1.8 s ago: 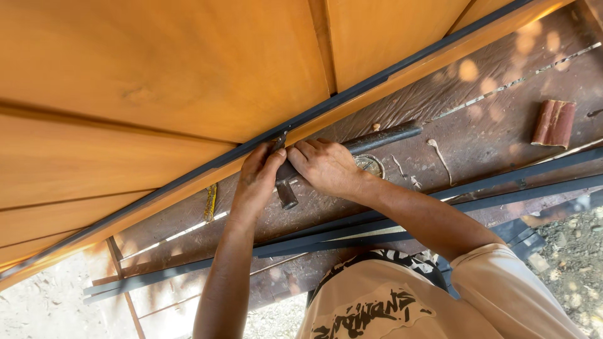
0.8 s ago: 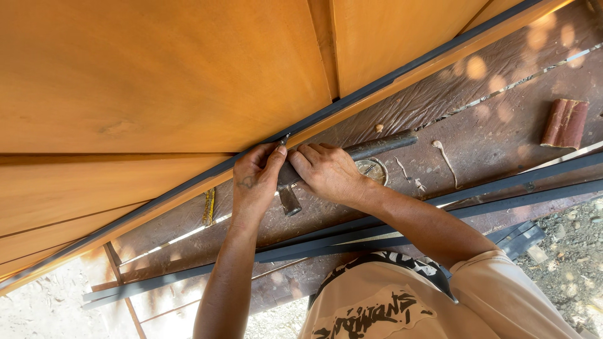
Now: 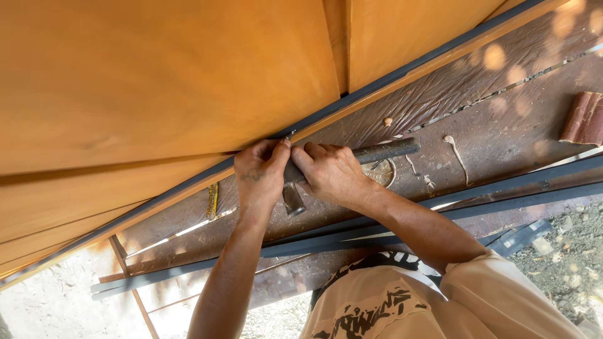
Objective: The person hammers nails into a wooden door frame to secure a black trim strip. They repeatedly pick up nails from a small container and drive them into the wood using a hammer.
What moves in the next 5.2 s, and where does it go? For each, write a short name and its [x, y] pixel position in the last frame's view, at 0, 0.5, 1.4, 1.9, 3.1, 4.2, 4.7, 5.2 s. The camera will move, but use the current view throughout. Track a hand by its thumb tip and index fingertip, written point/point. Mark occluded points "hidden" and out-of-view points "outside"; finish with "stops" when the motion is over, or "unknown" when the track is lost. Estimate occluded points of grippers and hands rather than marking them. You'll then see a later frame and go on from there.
black claw hammer: [339, 160] [366, 184] [349, 167] [347, 166] [383, 208] [368, 180] [369, 169] [367, 166]
left hand: [285, 141]/[287, 146] [305, 183]/[305, 171] [291, 145]/[294, 142] [291, 146]/[295, 143] [317, 222]/[315, 206] [295, 191]/[299, 189] [302, 165]/[305, 169] [304, 162]/[306, 165]
right hand: [303, 177]/[299, 155] [325, 204]/[322, 185] [324, 187]/[345, 168] [323, 187]/[345, 168] [354, 243]/[374, 216] [361, 190]/[390, 174] [357, 184]/[388, 166] [357, 181]/[386, 164]

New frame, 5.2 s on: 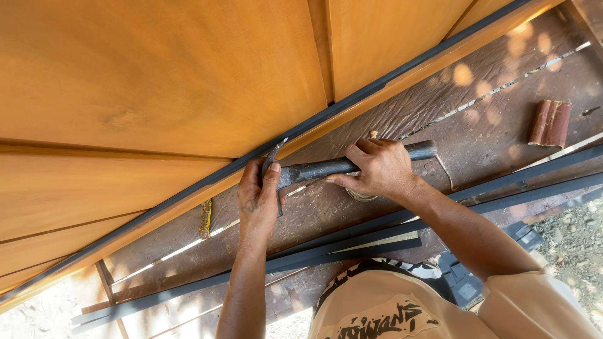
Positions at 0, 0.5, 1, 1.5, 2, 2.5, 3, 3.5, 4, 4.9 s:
black claw hammer: [337, 166] [330, 166] [391, 204] [331, 179] [324, 164] [325, 165] [326, 166] [324, 164] [326, 208] [409, 281]
left hand: [274, 164]/[277, 168] [281, 162]/[279, 168] [329, 165]/[322, 172] [273, 173]/[275, 180] [266, 155]/[271, 164] [268, 155]/[272, 162] [272, 154]/[272, 163] [275, 220]/[251, 200] [205, 314]/[190, 281] [343, 251]/[345, 241]
right hand: [330, 181]/[357, 162] [326, 181]/[351, 164] [365, 201]/[388, 185] [327, 190]/[353, 175] [320, 178]/[343, 163] [321, 178]/[345, 165] [322, 179]/[346, 166] [324, 175]/[345, 163] [332, 213]/[355, 195] [373, 280]/[381, 269]

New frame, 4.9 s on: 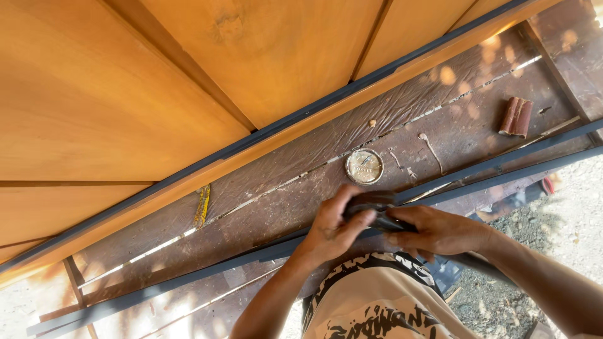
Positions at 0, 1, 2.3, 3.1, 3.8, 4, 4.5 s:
black claw hammer: [424, 235] [442, 209] [339, 171] [339, 171] [343, 173] [317, 231] [349, 186]
left hand: [364, 210]/[362, 205] [302, 121]/[308, 137] [320, 209]/[321, 197] [342, 179]/[335, 171] [339, 197]/[332, 194] [330, 218]/[325, 203] [351, 206]/[340, 204]
right hand: [388, 241]/[392, 234] [436, 212]/[422, 205] [366, 120]/[369, 124] [365, 122]/[368, 124] [367, 130]/[366, 136] [342, 146]/[340, 146] [398, 132]/[391, 121]

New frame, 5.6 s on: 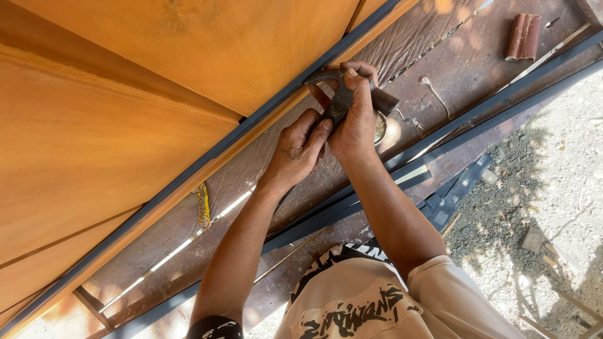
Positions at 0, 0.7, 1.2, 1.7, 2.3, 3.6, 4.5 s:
black claw hammer: [322, 130] [323, 126] [317, 134] [326, 187] [332, 168] [328, 155] [330, 151]
left hand: [327, 122]/[325, 138] [328, 124]/[325, 134] [320, 137]/[315, 142] [334, 200]/[325, 185] [338, 197]/[326, 197] [335, 171]/[312, 133] [334, 173]/[322, 138]
right hand: [348, 77]/[349, 69] [351, 80]/[352, 70] [332, 90]/[331, 78] [346, 160]/[333, 152] [334, 114]/[326, 119] [337, 102]/[336, 95] [339, 103]/[338, 95]

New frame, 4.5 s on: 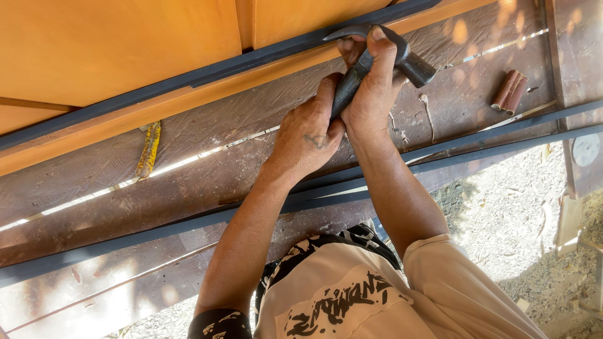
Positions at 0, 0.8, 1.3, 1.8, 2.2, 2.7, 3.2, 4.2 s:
black claw hammer: [343, 96] [390, 154] [339, 139] [322, 108] [320, 105] [354, 126] [363, 104] [323, 108]
left hand: [336, 124]/[338, 80] [387, 178]/[392, 153] [352, 151]/[346, 134] [326, 121]/[322, 104] [315, 123]/[314, 106] [341, 141]/[346, 122] [319, 79]/[303, 72] [318, 53]/[322, 36]
right hand: [379, 37]/[374, 36] [436, 123]/[434, 75] [376, 82]/[364, 70] [355, 56]/[352, 47] [352, 56]/[350, 47] [379, 100]/[369, 89] [310, 108]/[324, 93] [301, 102]/[308, 102]

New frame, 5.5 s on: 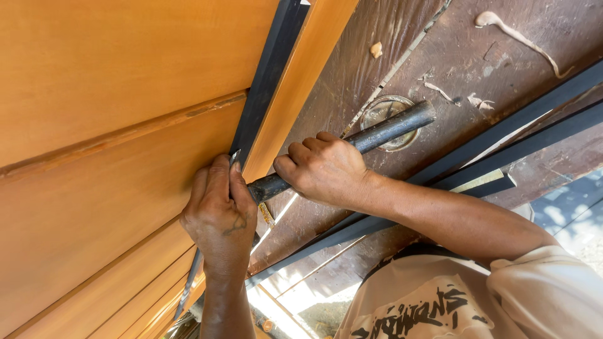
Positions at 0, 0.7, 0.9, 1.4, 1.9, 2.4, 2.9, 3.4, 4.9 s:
black claw hammer: [316, 164] [318, 158] [316, 157] [332, 170] [312, 164] [315, 163] [315, 164] [316, 164] [344, 206]
left hand: [233, 165]/[227, 154] [178, 223]/[166, 218] [182, 255]/[179, 238] outside/[160, 311] [208, 312]/[180, 278] [212, 305]/[183, 272] [195, 321]/[179, 278] [167, 279]/[164, 277] [213, 263]/[218, 244]
right hand: [293, 168]/[298, 164] [298, 175]/[303, 165] [295, 172]/[303, 163] [312, 186]/[318, 179] [294, 176]/[302, 170] [296, 175]/[304, 167] [295, 174]/[306, 168] [297, 172]/[306, 167] [319, 218]/[319, 210]

